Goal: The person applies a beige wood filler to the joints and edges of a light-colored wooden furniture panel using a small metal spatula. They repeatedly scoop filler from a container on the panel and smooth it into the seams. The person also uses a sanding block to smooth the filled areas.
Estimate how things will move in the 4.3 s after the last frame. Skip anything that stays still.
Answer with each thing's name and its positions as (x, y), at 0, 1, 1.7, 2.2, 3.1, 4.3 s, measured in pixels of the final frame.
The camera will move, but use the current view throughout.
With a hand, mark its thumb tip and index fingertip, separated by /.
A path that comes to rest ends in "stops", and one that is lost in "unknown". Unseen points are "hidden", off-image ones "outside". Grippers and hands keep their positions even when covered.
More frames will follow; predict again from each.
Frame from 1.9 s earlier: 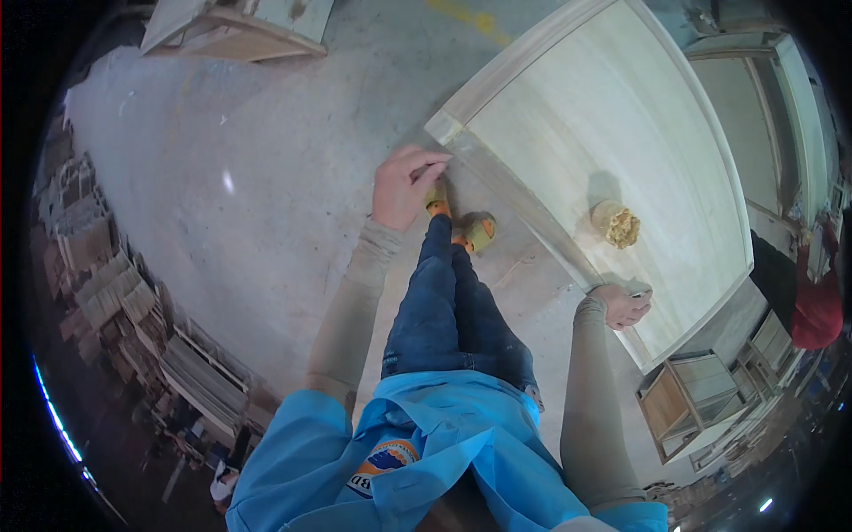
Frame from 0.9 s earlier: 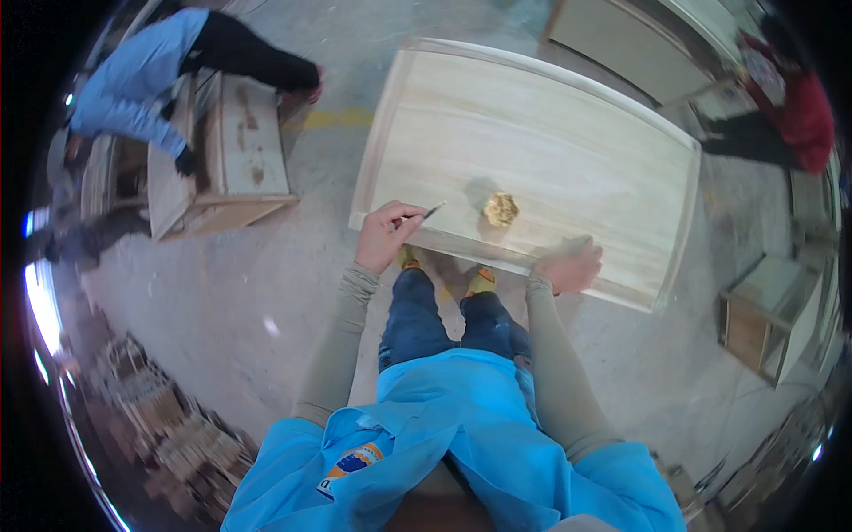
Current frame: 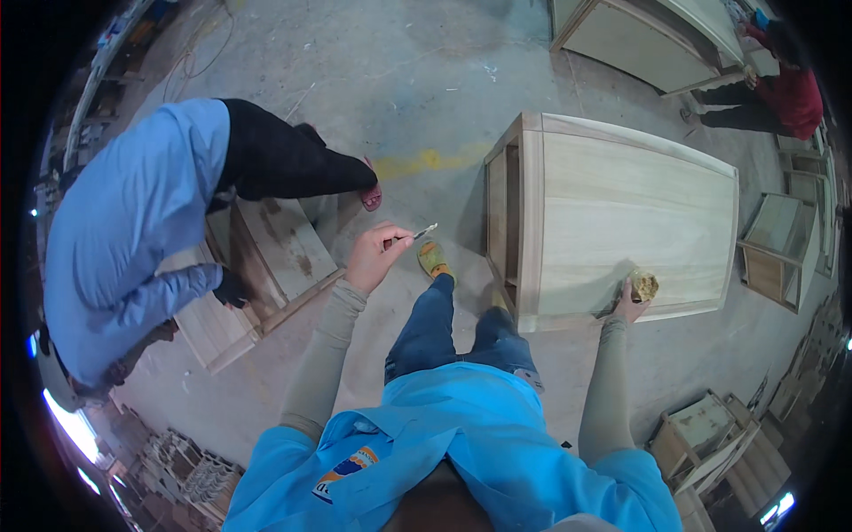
small metal spatula: (399, 241) (502, 72) (540, 76) (539, 94) (546, 97) (549, 92)
container of beige wood filler: (642, 286) (609, 178) stops
left hand: (411, 243)/(413, 237) (506, 80)/(517, 79) (534, 88)/(547, 94) (535, 108)/(546, 114) (540, 109)/(549, 118) (540, 100)/(548, 109)
right hand: (627, 276)/(646, 289) (576, 184)/(604, 194) (570, 200)/(599, 225) (540, 238)/(570, 249) stops

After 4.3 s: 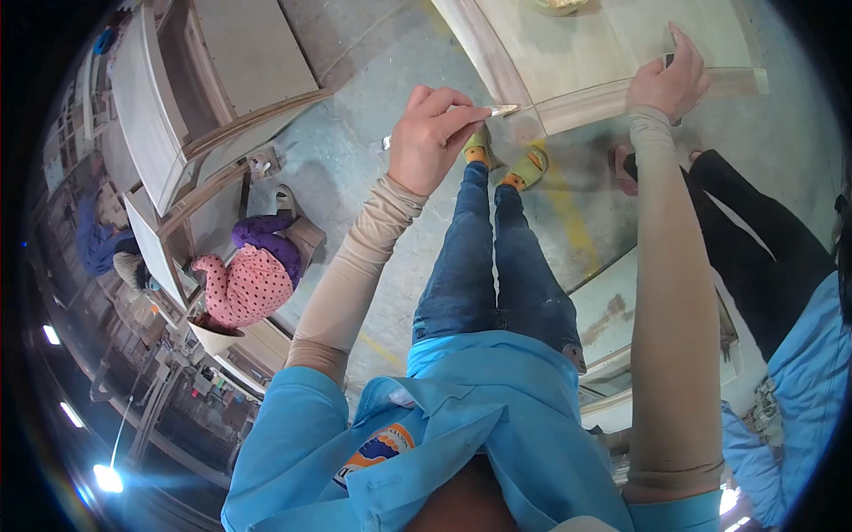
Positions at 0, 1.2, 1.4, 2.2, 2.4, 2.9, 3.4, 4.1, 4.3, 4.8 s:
left hand: (474, 127)/(487, 113) (478, 125)/(474, 122) (464, 124)/(468, 114) (485, 127)/(497, 117) (481, 121)/(491, 110) (477, 133)/(496, 117) (486, 139)/(501, 128) (473, 133)/(486, 122) (475, 131)/(491, 119) (474, 125)/(479, 117)

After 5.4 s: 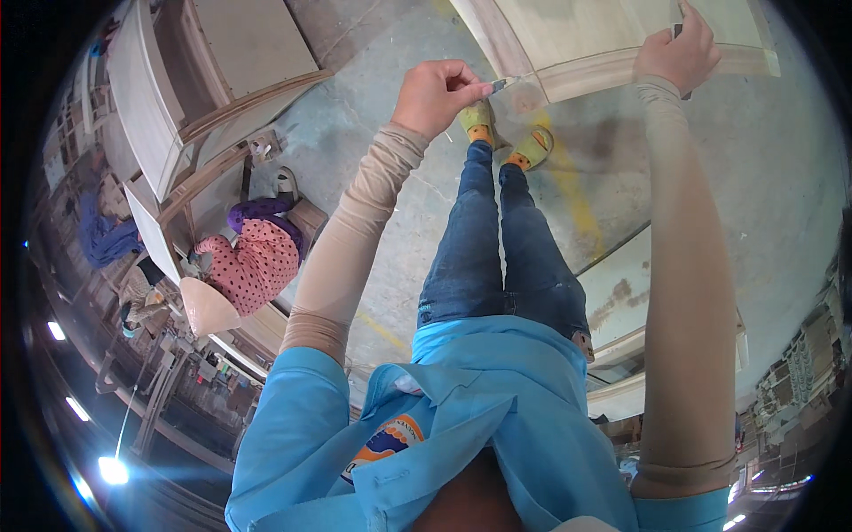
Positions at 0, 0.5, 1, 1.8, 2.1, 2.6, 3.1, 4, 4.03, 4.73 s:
small metal spatula: (463, 93) (425, 95) (451, 108) (439, 101) (440, 104) outside outside outside outside (431, 101)
left hand: (489, 89)/(475, 92) (449, 92)/(449, 85) (482, 104)/(499, 90) (464, 102)/(481, 89) (468, 102)/(486, 91) outside outside outside outside (463, 105)/(474, 89)

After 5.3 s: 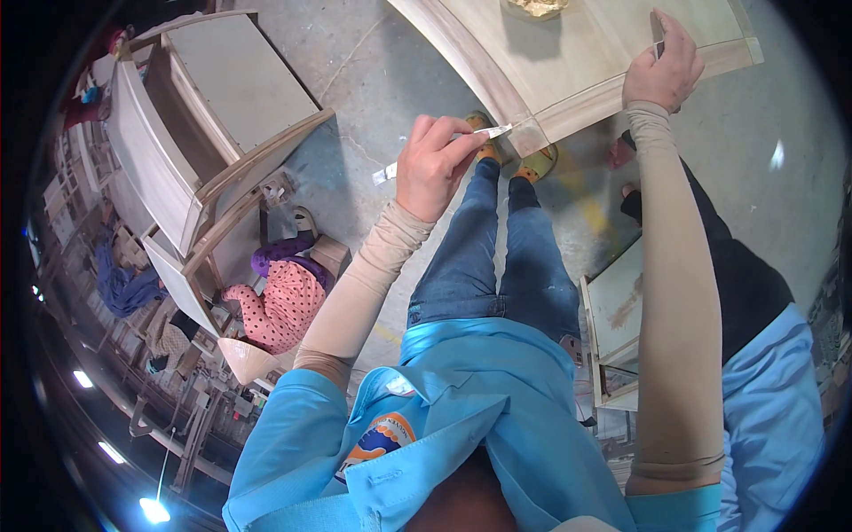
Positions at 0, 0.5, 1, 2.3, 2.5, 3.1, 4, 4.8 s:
small metal spatula: (446, 150) (448, 154) (453, 149) (461, 142) (460, 142) (457, 147) (440, 139) (454, 148)
dark brown sanding block: (659, 45) (657, 44) (655, 43) (657, 43) (659, 48) (661, 49) (674, 57) (579, 203)
left hand: (475, 151)/(485, 137) (478, 154)/(488, 142) (479, 149)/(488, 136) (486, 141)/(492, 131) (487, 137)/(492, 128) (488, 141)/(491, 132) (471, 132)/(475, 123) (490, 149)/(497, 137)
right hand: (653, 48)/(652, 9) (660, 55)/(662, 19) (659, 56)/(661, 19) (647, 47)/(651, 10) (651, 50)/(654, 14) (658, 55)/(659, 15) (668, 60)/(673, 25) (591, 152)/(577, 138)

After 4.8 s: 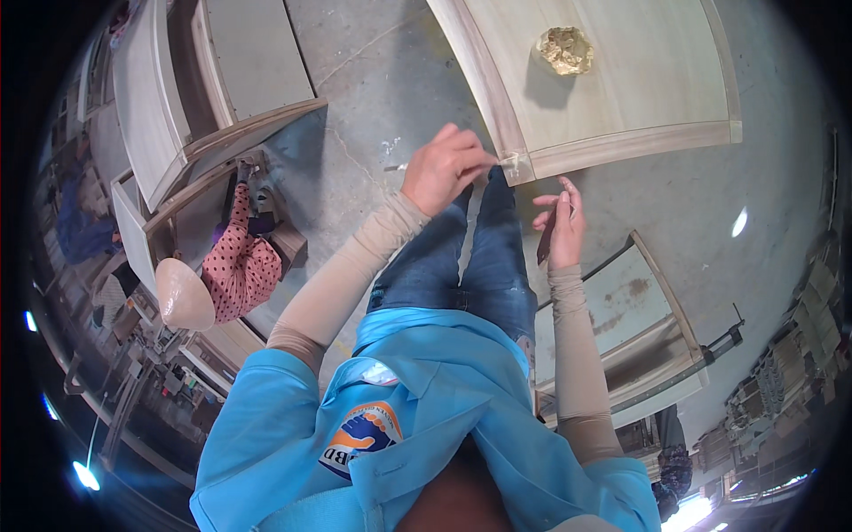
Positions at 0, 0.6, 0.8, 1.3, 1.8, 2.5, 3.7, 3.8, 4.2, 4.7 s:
small metal spatula: (453, 164) (455, 162) (456, 164) (453, 154) (461, 155) (457, 160) (447, 152) (452, 150) (460, 144) (462, 143)
dark brown sanding block: (547, 233) (528, 237) (531, 235) (669, 129) (680, 97) (681, 94) (682, 101) stops
left hand: (483, 172)/(492, 163) (487, 166)/(493, 159) (486, 170)/(494, 164) (492, 154)/(496, 151) (500, 156)/(498, 155) (489, 165)/(493, 160) (481, 155)/(484, 150) (485, 153)/(489, 148) (496, 150)/(500, 145) (495, 151)/(503, 145)
right hand: (567, 192)/(556, 177) (541, 208)/(536, 189) (536, 211)/(534, 193) (663, 120)/(674, 109) (676, 92)/(696, 86) (680, 99)/(697, 92) (681, 99)/(698, 93) unknown

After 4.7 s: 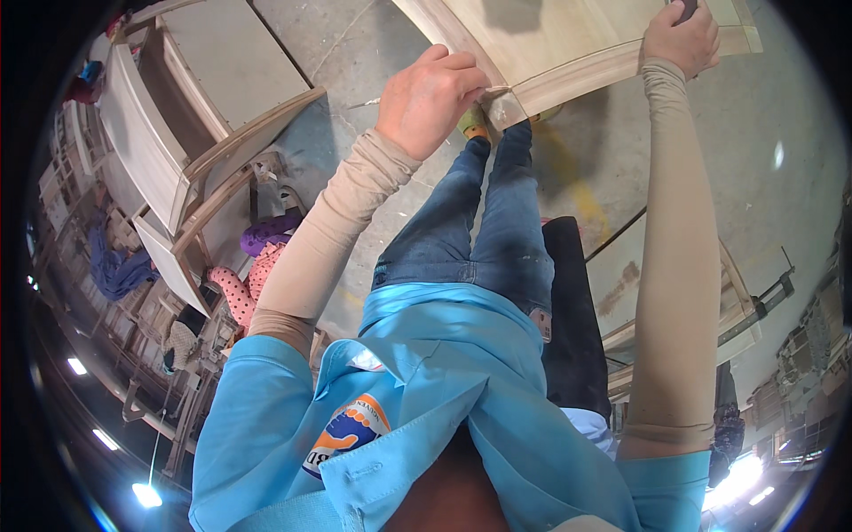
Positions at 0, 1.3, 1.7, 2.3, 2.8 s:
small metal spatula: (433, 96) outside outside outside outside
dark brown sanding block: (684, 11) (680, 10) (679, 11) (666, 7) (669, 11)
left hand: (473, 97)/(480, 88) outside outside outside outside
right hand: (681, 7)/outside (671, 2)/outside (669, 2)/outside (662, 4)/outside (665, 9)/outside

